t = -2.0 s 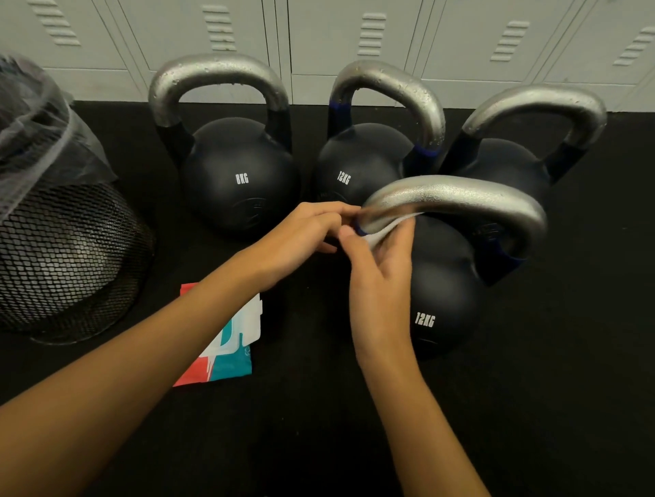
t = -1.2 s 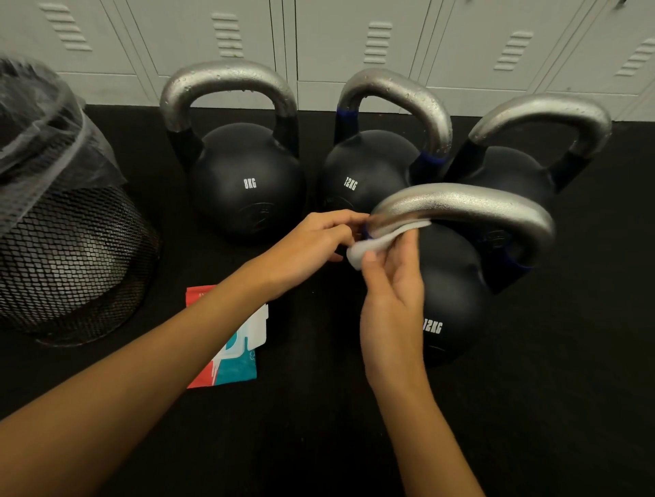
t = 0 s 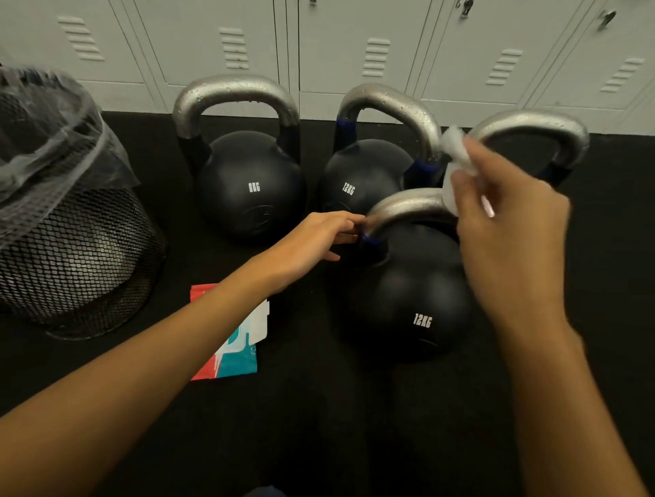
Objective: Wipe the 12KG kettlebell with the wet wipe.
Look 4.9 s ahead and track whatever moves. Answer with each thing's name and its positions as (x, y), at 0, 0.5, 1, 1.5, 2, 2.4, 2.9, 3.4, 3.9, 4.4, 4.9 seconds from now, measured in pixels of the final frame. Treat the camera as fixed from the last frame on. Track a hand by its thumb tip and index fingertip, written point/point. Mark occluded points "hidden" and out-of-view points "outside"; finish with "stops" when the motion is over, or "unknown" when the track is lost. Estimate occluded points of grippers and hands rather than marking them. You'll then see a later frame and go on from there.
white wet wipe: (457, 164) (353, 234) (428, 212) (397, 193) (478, 194) (490, 189) (503, 197) (470, 202) (383, 206) (446, 199) (432, 229)
left hand: (347, 219)/(376, 215) (308, 214)/(331, 209) (349, 231)/(374, 218) (327, 212)/(353, 200) (463, 181)/(459, 185) (477, 144)/(489, 144) (482, 146)/(480, 156) (455, 161)/(456, 157) (347, 223)/(367, 220) (375, 256)/(375, 222) (374, 251)/(378, 223)
right hand: (455, 171)/(456, 131) (373, 233)/(358, 246) (465, 231)/(422, 213) (405, 187)/(383, 183) (465, 215)/(469, 173) (521, 158)/(494, 158) (509, 162)/(505, 164) (478, 190)/(468, 170) (384, 218)/(358, 202) (455, 189)/(420, 176) (390, 181)/(408, 218)

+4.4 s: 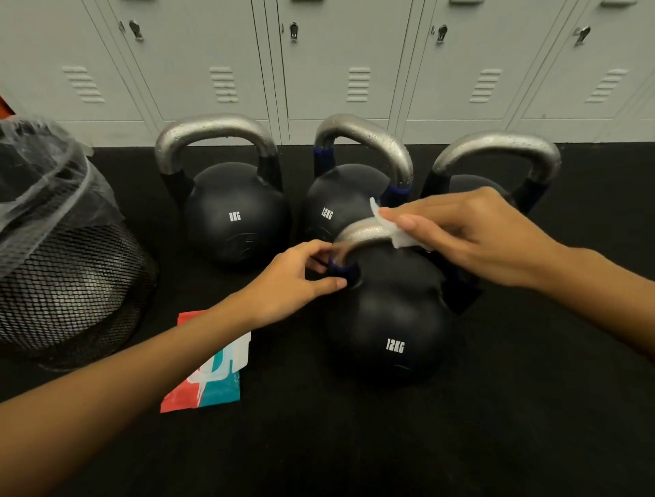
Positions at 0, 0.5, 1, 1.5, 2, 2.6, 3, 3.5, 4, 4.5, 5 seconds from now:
white wet wipe: (397, 227) (393, 254) (407, 254) (493, 275) (472, 286) (482, 292) (475, 298) (432, 221) (485, 241) (330, 256) (328, 275)
left hand: (344, 281)/(345, 248) (342, 277)/(347, 248) (342, 275)/(347, 247) (344, 275)/(346, 248) (346, 276)/(347, 248) (347, 276)/(348, 252) (347, 277)/(348, 251) (346, 276)/(348, 251) (344, 282)/(344, 246) (308, 320)/(311, 288) (305, 329)/(313, 303)
right hand: (401, 219)/(374, 205) (348, 211)/(372, 244) (377, 200)/(372, 234) (498, 269)/(461, 254) (444, 292)/(483, 261) (453, 310)/(457, 278) (451, 316)/(453, 286) (452, 220)/(428, 213) (490, 263)/(482, 228) (333, 256)/(313, 252) (332, 282)/(314, 265)

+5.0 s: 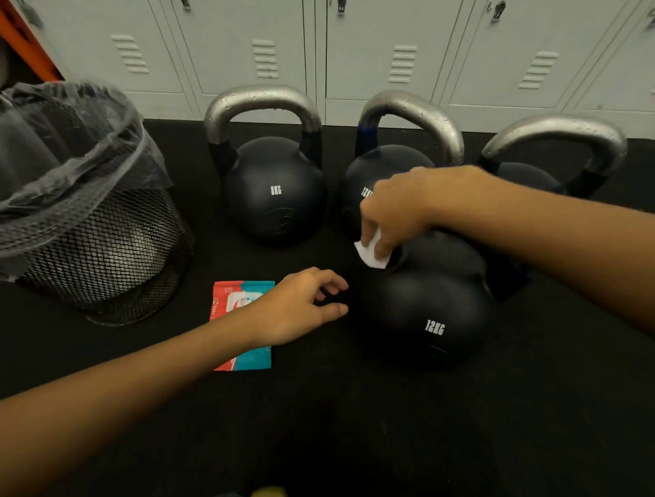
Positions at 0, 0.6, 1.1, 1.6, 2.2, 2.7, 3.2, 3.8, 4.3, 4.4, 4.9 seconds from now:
white wet wipe: (372, 252) (375, 234) (498, 208) (405, 203) (490, 202) (494, 214) (460, 226) (453, 210) (477, 211) (463, 203) (411, 234)
left hand: (345, 304)/(353, 279) (382, 299)/(364, 243) (391, 276)/(380, 233) (386, 275)/(380, 240) (387, 268)/(385, 235) (460, 167)/(478, 138) (473, 195)/(459, 210) (455, 217)/(466, 190) (482, 223)/(475, 197) (477, 198)/(463, 212) (405, 195)/(429, 221)
right hand: (376, 259)/(357, 242) (363, 235)/(362, 219) (524, 196)/(501, 236) (420, 194)/(431, 213) (510, 207)/(479, 207) (534, 169)/(498, 147) (539, 202)/(491, 227) (541, 206)/(498, 229) (541, 206)/(496, 224) (541, 205)/(496, 224) (543, 206)/(499, 231)

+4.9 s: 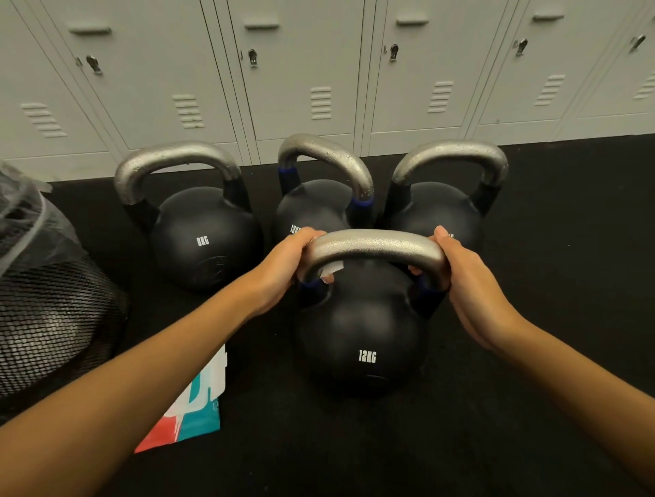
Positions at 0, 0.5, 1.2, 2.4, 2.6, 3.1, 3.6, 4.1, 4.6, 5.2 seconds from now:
white wet wipe: (330, 268) (322, 244) (410, 244) (399, 264) (417, 283) (420, 282) (437, 269) (424, 261) (416, 234) (449, 268)
left hand: (318, 232)/(343, 253) (325, 253)/(329, 228) (402, 254)/(396, 218) (332, 288)/(306, 232) (331, 294)/(316, 257) (329, 294)/(314, 272) (328, 293)/(318, 272) (326, 304)/(298, 257) (387, 359)/(390, 309) (387, 362)/(391, 303)
right hand: (436, 226)/(403, 254) (435, 228)/(404, 252) (464, 216)/(427, 228) (390, 195)/(377, 247) (433, 228)/(396, 263) (433, 225)/(396, 251) (449, 259)/(437, 226) (424, 287)/(425, 246) (431, 242)/(404, 226) (459, 245)/(414, 245)

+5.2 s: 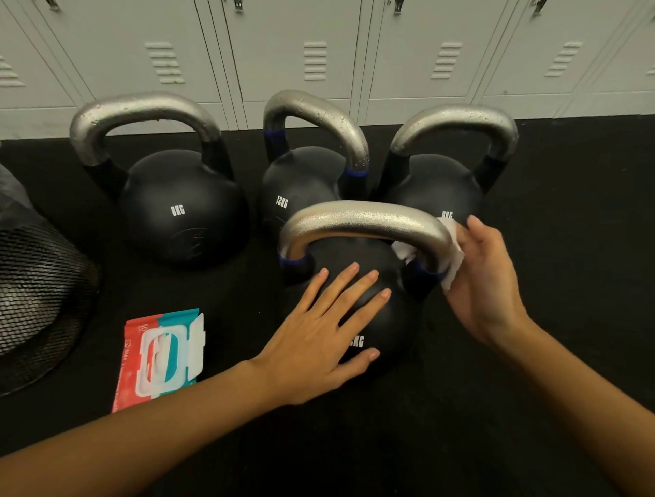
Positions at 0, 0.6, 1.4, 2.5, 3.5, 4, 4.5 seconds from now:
white wet wipe: (448, 249) (405, 270) (419, 273) (454, 253) (419, 275) (461, 253) (455, 271)
left hand: (375, 347)/(382, 284) (418, 295)/(406, 242) (416, 273)/(416, 246) (458, 286)/(449, 257) (454, 295)/(445, 264) (414, 272)/(420, 247) (401, 302)/(403, 250)
right hand: (461, 224)/(412, 223) (438, 208)/(383, 233) (481, 213)/(423, 228) (488, 234)/(430, 236) (428, 233)/(398, 236) (474, 229)/(444, 241) (478, 232)/(412, 235)

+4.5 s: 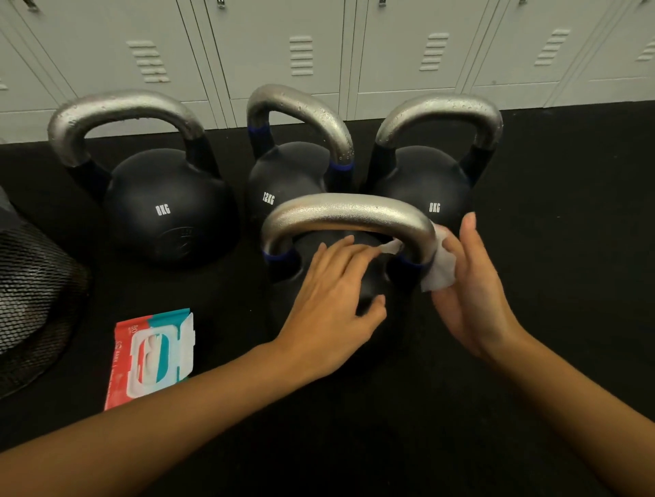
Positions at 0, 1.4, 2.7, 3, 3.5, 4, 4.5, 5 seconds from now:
white wet wipe: (439, 261) (397, 270) (256, 263) (277, 327) (283, 253) (286, 255) (276, 225) (264, 221)
left hand: (386, 294)/(387, 242) (367, 300)/(363, 245) (257, 283)/(250, 245) (257, 287)/(257, 248) (271, 291)/(271, 245) (265, 292)/(268, 244) stops
right hand: (460, 222)/(396, 227) (386, 277)/(419, 246) (264, 243)/(263, 243) (268, 318)/(261, 324) (278, 255)/(259, 225) (279, 270)/(256, 245) (278, 230)/(269, 205) (271, 248)/(257, 225)

